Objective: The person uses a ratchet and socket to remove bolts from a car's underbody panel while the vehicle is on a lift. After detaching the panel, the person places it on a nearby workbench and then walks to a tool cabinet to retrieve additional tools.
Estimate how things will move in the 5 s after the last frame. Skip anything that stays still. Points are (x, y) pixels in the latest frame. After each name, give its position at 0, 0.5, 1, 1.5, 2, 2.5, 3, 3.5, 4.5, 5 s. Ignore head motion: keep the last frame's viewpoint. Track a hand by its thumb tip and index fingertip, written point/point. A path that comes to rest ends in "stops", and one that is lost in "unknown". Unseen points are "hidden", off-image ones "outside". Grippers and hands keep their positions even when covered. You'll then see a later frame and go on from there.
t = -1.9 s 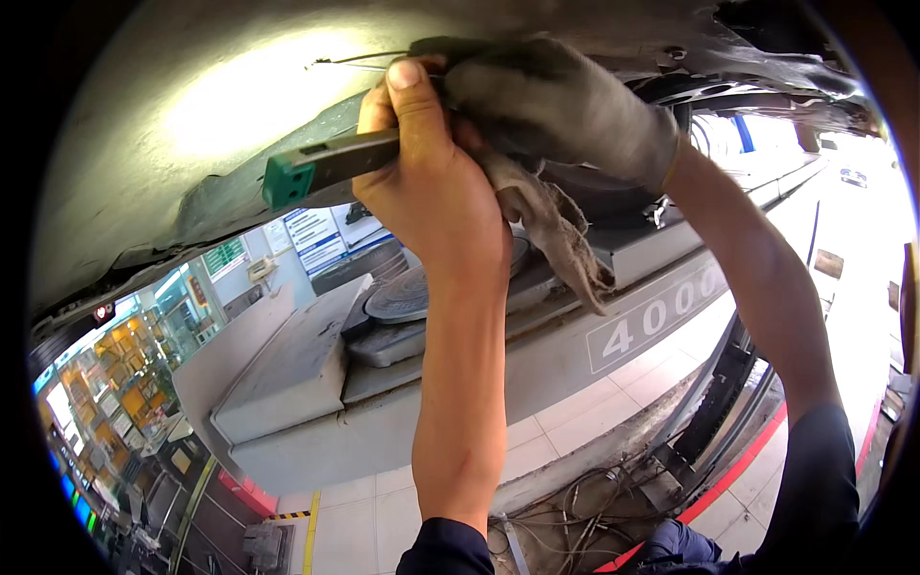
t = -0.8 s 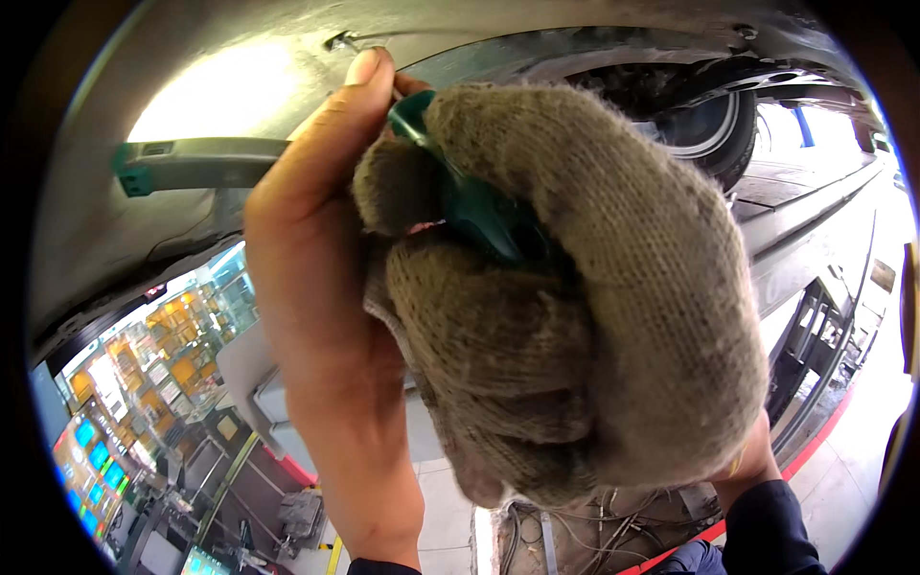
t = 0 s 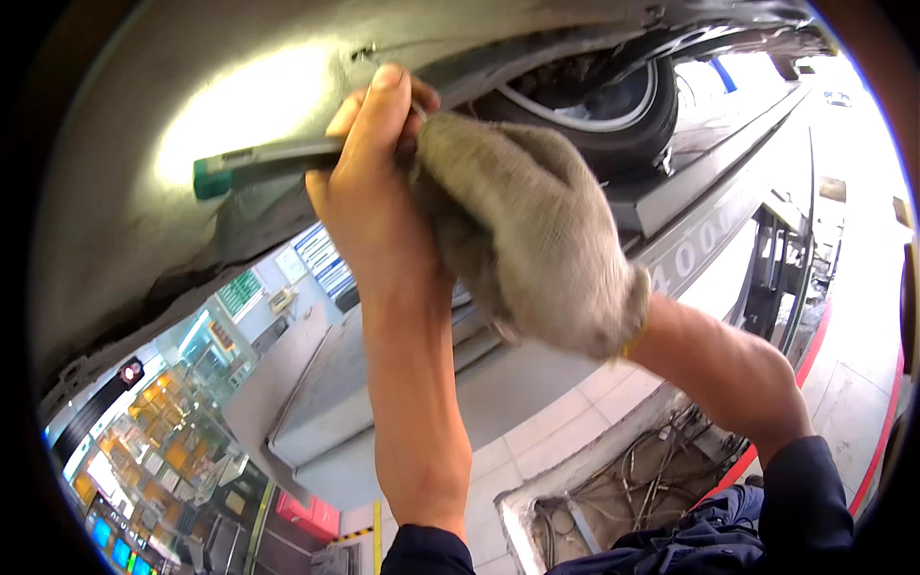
gray work light with green end cap: (280, 164) (240, 151) (289, 189) (297, 159) (281, 179) (298, 174) (317, 171) (310, 175) (254, 171) (258, 175)
green-handled flat screwdriver: (421, 112) (433, 126) (442, 138) (499, 101) (458, 107) (465, 116) (464, 129) (441, 122) (417, 142) (438, 141)
loose dirty knit glove: (460, 266) (411, 191) (451, 243) (466, 284) (471, 256) (500, 280) (521, 303) (489, 286) (424, 253) (452, 273)
left hand: (385, 73)/(426, 105) (335, 52)/(372, 78) (405, 96)/(429, 118) (421, 98)/(436, 137) (383, 92)/(424, 90) (388, 104)/(437, 88) (402, 83)/(456, 100) (394, 71)/(429, 90) (360, 80)/(384, 91) (362, 92)/(390, 123)
right hand: (444, 138)/(431, 184) (375, 118)/(377, 114) (454, 225)/(459, 149) (511, 151)/(521, 82) (470, 158)/(467, 100) (495, 186)/(488, 131) (466, 175)/(467, 134) (431, 153)/(438, 113) (396, 172)/(400, 160) (417, 175)/(427, 147)

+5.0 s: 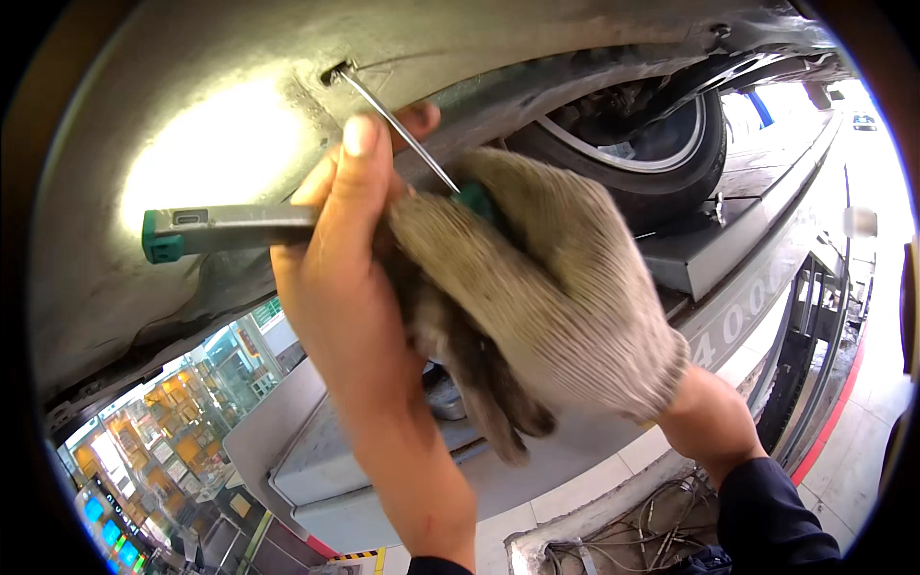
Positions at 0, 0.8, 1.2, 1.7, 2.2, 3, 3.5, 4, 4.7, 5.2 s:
gray work light with green end cap: (244, 229) (411, 446) (429, 459) (370, 275) (302, 346) (293, 489) (268, 485) (364, 546) (422, 571) (482, 571)
green-handled flat screwdriver: (467, 198) (464, 414) (508, 481) (505, 335) (409, 161) (301, 133) (315, 101) (277, 108) (384, 321) (428, 388)
loose dirty knit glove: (474, 367) (520, 485) (532, 516) (528, 426) (465, 452) (455, 527) (447, 531) outside outside outside
left hand: (371, 129)/(410, 168) (490, 372)/(489, 363) (494, 429)/(498, 450) (514, 238)/(509, 296) (441, 290)/(435, 295) (398, 436)/(368, 426) (398, 407)/(401, 430) (356, 417)/(362, 445) (443, 540)/(497, 536) (485, 530)/(534, 499)
right hand: (438, 243)/(453, 204) (514, 457)/(501, 404) (642, 294)/(645, 287) (563, 425)/(532, 309) (465, 332)/(487, 222) (307, 303)/(350, 261) (384, 269)/(396, 259) (510, 512)/(498, 481) outside (560, 556)/(533, 529)

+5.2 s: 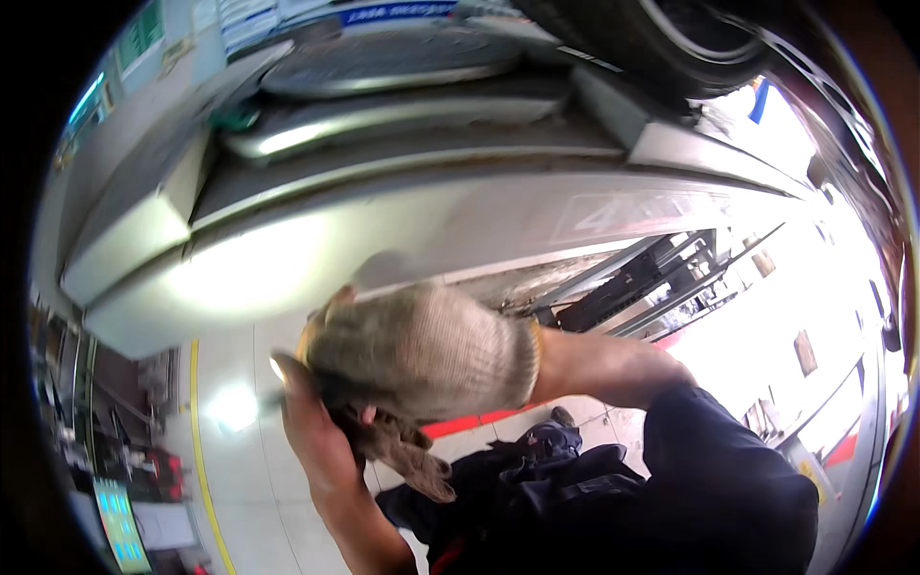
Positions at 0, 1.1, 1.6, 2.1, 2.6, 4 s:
loose dirty knit glove: (402, 453) (93, 295) (128, 465) (167, 559) (182, 554) outside

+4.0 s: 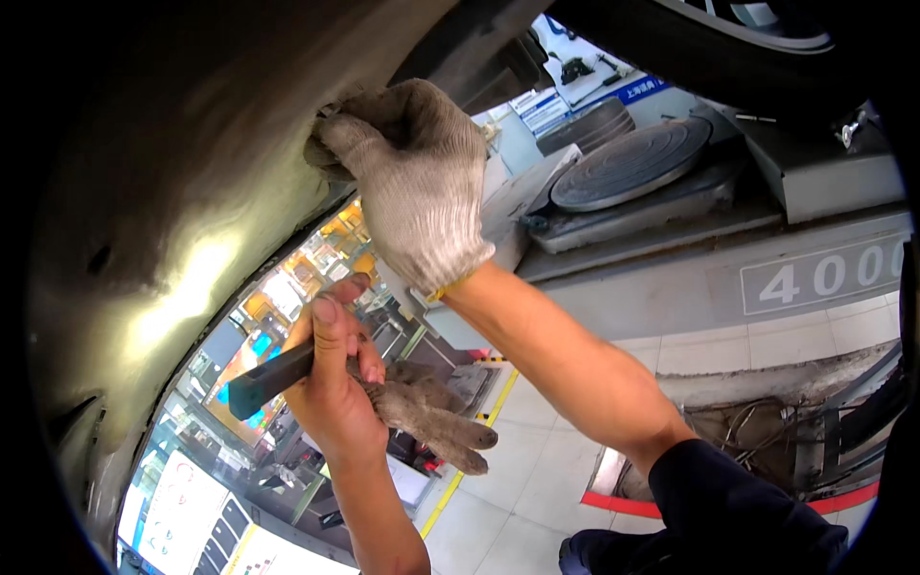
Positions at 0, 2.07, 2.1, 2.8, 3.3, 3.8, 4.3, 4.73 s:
gray work light with green end cap: (276, 377) (406, 333) (397, 324) (449, 211) (482, 225) (500, 228) stops
loose dirty knit glove: (428, 417) (465, 421) (463, 414) (442, 284) (437, 285) (420, 296) (420, 296) hidden
ratchet with extension and socket: (850, 132) (850, 132) (850, 132) (864, 124) hidden (626, 350) (519, 317) (498, 310)
left hand: (312, 294)/(355, 313) (450, 309)/(460, 341) (452, 295)/(455, 324) (470, 209)/(461, 210) (446, 236)/(463, 217) (545, 277)/(586, 277) (423, 212)/(481, 217) (415, 201)/(465, 211)
right hand: (336, 122)/(346, 116) (705, 126)/(719, 112) (738, 119)/(748, 104) (817, 109)/(810, 76) (866, 175)/(857, 148) (673, 376)/(706, 302) (554, 344)/(546, 309) (527, 353)/(522, 308)

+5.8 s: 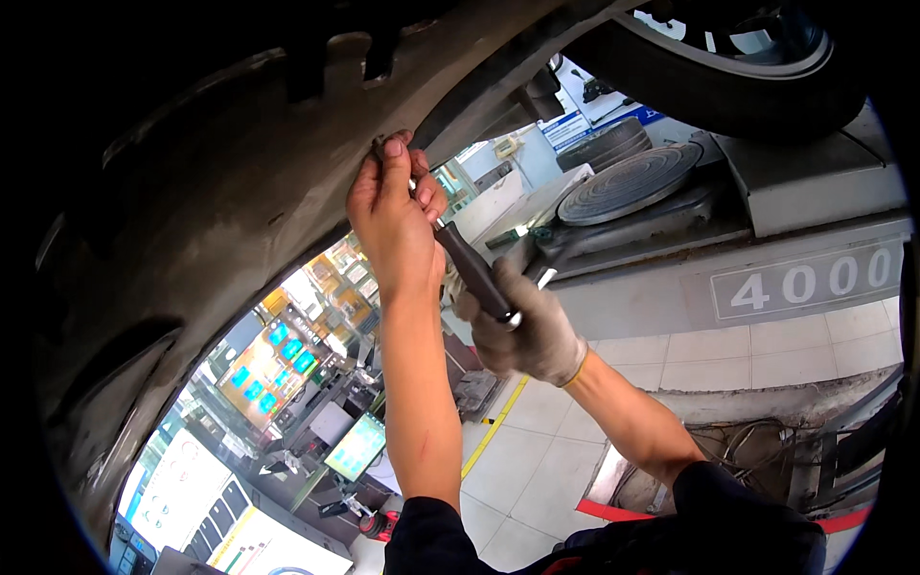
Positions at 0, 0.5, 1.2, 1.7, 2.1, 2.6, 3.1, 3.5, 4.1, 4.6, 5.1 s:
ratchet with extension and socket: (477, 276) (491, 268) (464, 277) (466, 262) (477, 275) (455, 286) (479, 264) (466, 266) (681, 423) (699, 492) outside
left hand: (393, 139)/(413, 138) (399, 131)/(419, 142) (393, 139)/(418, 143) (426, 209)/(444, 203) (465, 243)/(468, 236) (452, 243)/(466, 239) (459, 232)/(476, 230) (456, 239)/(464, 237) (684, 224)/(688, 210) (616, 408)/(605, 397) outside
right hand: (466, 312)/(484, 270) (470, 308)/(465, 296) (479, 303)/(459, 308) (480, 279)/(476, 292) (483, 284)/(463, 288) (483, 281)/(463, 304) (508, 256)/(468, 301) (482, 285)/(485, 278) (669, 444)/(673, 439) (701, 516)/(694, 508) outside

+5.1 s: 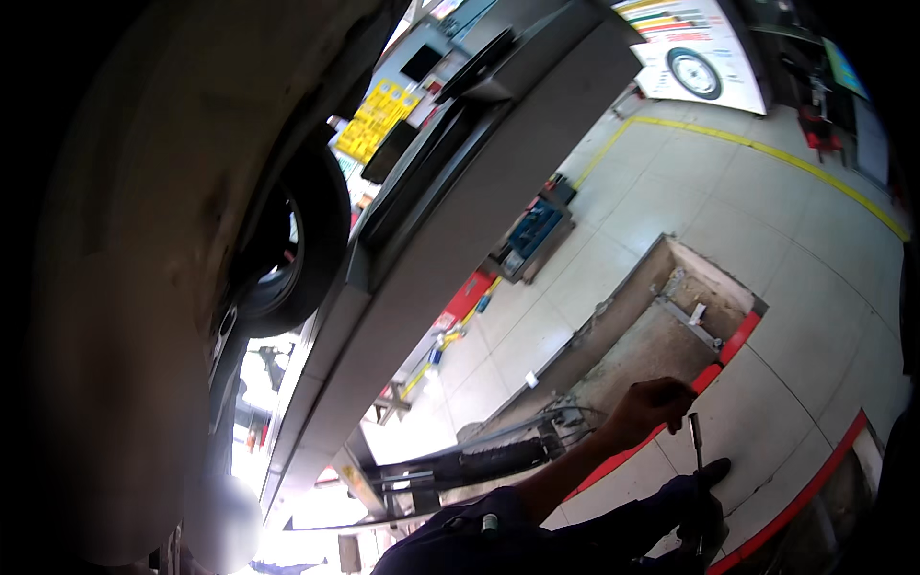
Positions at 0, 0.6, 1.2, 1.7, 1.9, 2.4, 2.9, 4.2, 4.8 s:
ratchet with extension and socket: (701, 489) (612, 503) (465, 349) (346, 189) (349, 171) (350, 169) (343, 168) (360, 159) (347, 168)
small metal bolt: hidden hidden hidden (265, 118) (279, 100) hidden hidden hidden hidden
left hand: (688, 405)/(693, 401) (542, 452)/(549, 446) (356, 307)/(380, 308) (257, 130)/(277, 113) (269, 114)/(294, 100) (261, 118)/(287, 104) (261, 112)/(281, 113) (297, 91)/(309, 119) (291, 102)/(302, 119)
right hand: (690, 517)/(698, 499) (619, 516)/(609, 515) (489, 384)/(474, 385) (355, 235)/(350, 193) (360, 226)/(354, 182) (363, 217)/(358, 174) (372, 210)/(352, 201) (365, 180)/(359, 188) (383, 166)/(343, 189)

